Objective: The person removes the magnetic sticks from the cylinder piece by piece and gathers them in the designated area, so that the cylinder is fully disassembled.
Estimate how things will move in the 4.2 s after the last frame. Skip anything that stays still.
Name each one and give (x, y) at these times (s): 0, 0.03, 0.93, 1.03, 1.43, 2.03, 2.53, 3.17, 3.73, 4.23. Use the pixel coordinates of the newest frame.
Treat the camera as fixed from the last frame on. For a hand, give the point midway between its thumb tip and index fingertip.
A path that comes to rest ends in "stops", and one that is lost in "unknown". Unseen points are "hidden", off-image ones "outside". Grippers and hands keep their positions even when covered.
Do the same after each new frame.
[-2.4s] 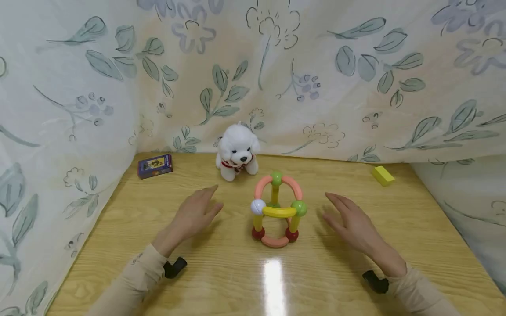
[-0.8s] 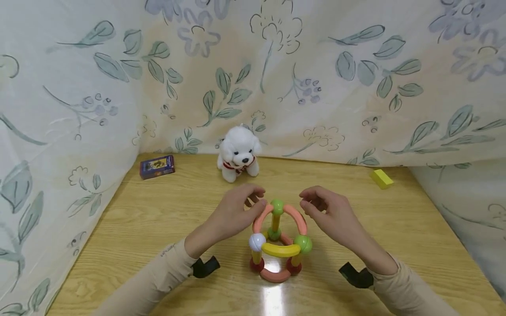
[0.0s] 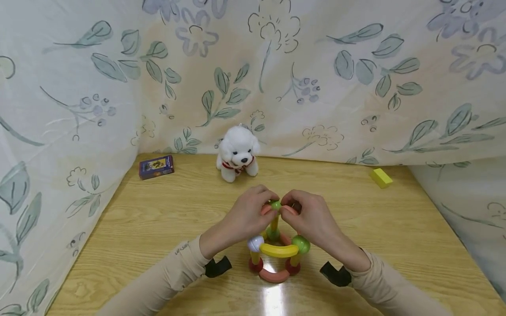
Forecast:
magnetic stick-and-ball cylinder frame: (276, 243) (276, 243) (276, 244) (276, 244) (276, 244) (276, 243) (272, 239) (271, 231) stops
pink curved magnetic stick: (291, 212) (291, 211) (304, 231) (303, 232) (303, 231) (303, 231) (299, 241) (285, 246) (282, 244) (281, 243)
green magnetic ball: (301, 244) (301, 244) (301, 244) (301, 244) (301, 244) (301, 244) (287, 249) (267, 240) stops
yellow straight magnetic stick: (295, 260) (295, 260) (295, 260) (295, 260) (295, 260) (295, 260) (283, 264) (261, 254) stops
yellow curved magnetic stick: (278, 251) (278, 251) (278, 251) (278, 251) (278, 251) (278, 251) (263, 239) (254, 219) (253, 210) (253, 209)
left hand: (280, 208) (280, 208) (280, 208) (280, 208) (266, 200) (261, 255) (255, 236) (247, 210) (271, 242) (269, 241)
right hand: (284, 209) (285, 209) (298, 224) (296, 226) (300, 216) (284, 203) (291, 209) (307, 212) (278, 244) (276, 245)

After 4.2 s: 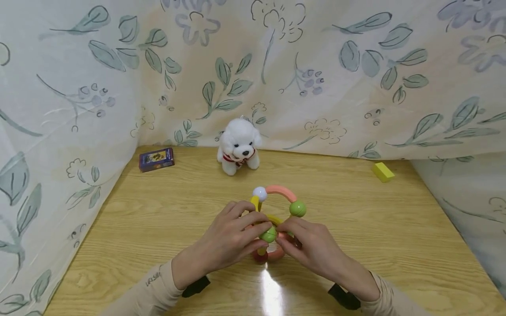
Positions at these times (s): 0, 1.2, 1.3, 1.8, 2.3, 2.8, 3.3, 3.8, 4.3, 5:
pink curved magnetic stick: (283, 238) (345, 224) (345, 224) (345, 222) stops
green magnetic ball: (269, 233) (268, 233) (268, 233) (267, 233) (267, 233) (267, 232) (277, 230) (297, 217) stops
yellow straight magnetic stick: (263, 248) (263, 248) (263, 248) (263, 248) (263, 248) (262, 247) (272, 245) (292, 231) stops
yellow curved magnetic stick: (255, 204) (255, 204) (255, 204) (254, 212) (254, 212) (254, 212) (260, 214) (274, 219) (275, 219) (282, 220)
left hand: (271, 236) (270, 236) (270, 236) (244, 202) (258, 209) (259, 210) (256, 209) (257, 222) (241, 202) (282, 224)
right hand: (278, 239) (342, 212) (342, 211) (316, 222) (283, 256) (281, 259) (288, 249) (294, 231) (307, 209) (292, 222)

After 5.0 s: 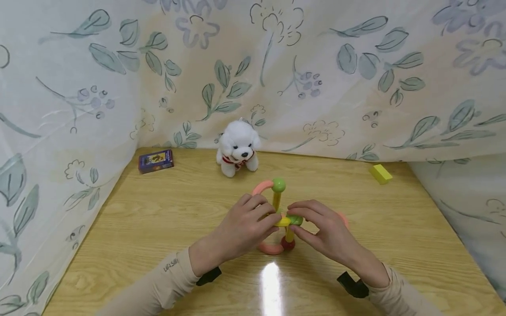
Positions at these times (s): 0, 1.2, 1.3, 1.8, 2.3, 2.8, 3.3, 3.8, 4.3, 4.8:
green magnetic ball: (295, 219) (297, 217) (298, 217) (296, 217) (295, 217) (296, 217) (296, 217) (295, 216) (295, 214) (307, 205)
yellow curved magnetic stick: (281, 221) hidden hidden (266, 222) stops
left hand: (281, 225) (272, 225) (272, 225) (268, 212) (261, 220) (253, 203) (253, 206) stops
right hand: (290, 223) (294, 222) (293, 221) (292, 219) (296, 218) (293, 217) (295, 219) (293, 219) (295, 218) (306, 207)

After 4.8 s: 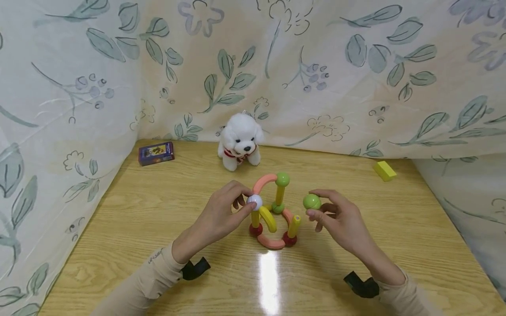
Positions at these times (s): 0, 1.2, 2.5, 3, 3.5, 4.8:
green magnetic ball: (311, 203) (345, 204) hidden (340, 230) stops
yellow straight magnetic stick: (294, 226) (294, 226) (294, 226) (294, 227) (294, 227) (303, 216)
left hand: (256, 203) (255, 203) (255, 203) (250, 215) (257, 218) (257, 217)
right hand: (310, 205) (347, 202) (331, 205) (294, 225) (289, 237) (299, 224)

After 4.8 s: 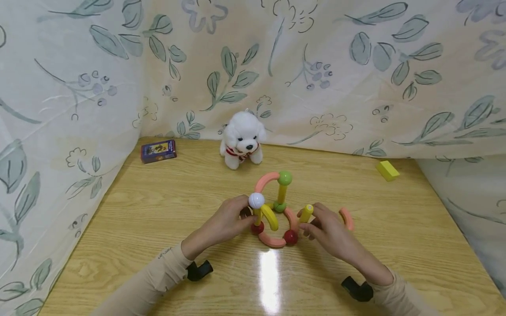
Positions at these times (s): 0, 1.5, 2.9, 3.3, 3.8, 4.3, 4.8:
yellow straight magnetic stick: (306, 215) (371, 212) (379, 214) stops
yellow curved magnetic stick: (270, 217) (270, 217) (281, 213) (289, 211) stops
left hand: (259, 216) (259, 217) (263, 222) (271, 227) (264, 213) (278, 215) (279, 214)
right hand: (302, 223) (379, 211) (295, 241) (300, 235) (309, 212) (286, 214) (284, 213)

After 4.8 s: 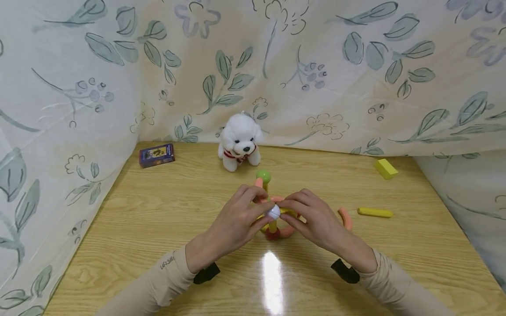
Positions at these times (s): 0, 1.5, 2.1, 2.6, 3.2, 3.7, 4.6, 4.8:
yellow curved magnetic stick: (288, 211) (353, 205) (354, 221) stops
left hand: (275, 215) (274, 214) (273, 214) (273, 212) (258, 189) (266, 193) (264, 205) (265, 205)
right hand: (281, 214) (349, 193) (349, 208) (329, 202) (277, 221) (271, 227) (296, 219) (297, 219)

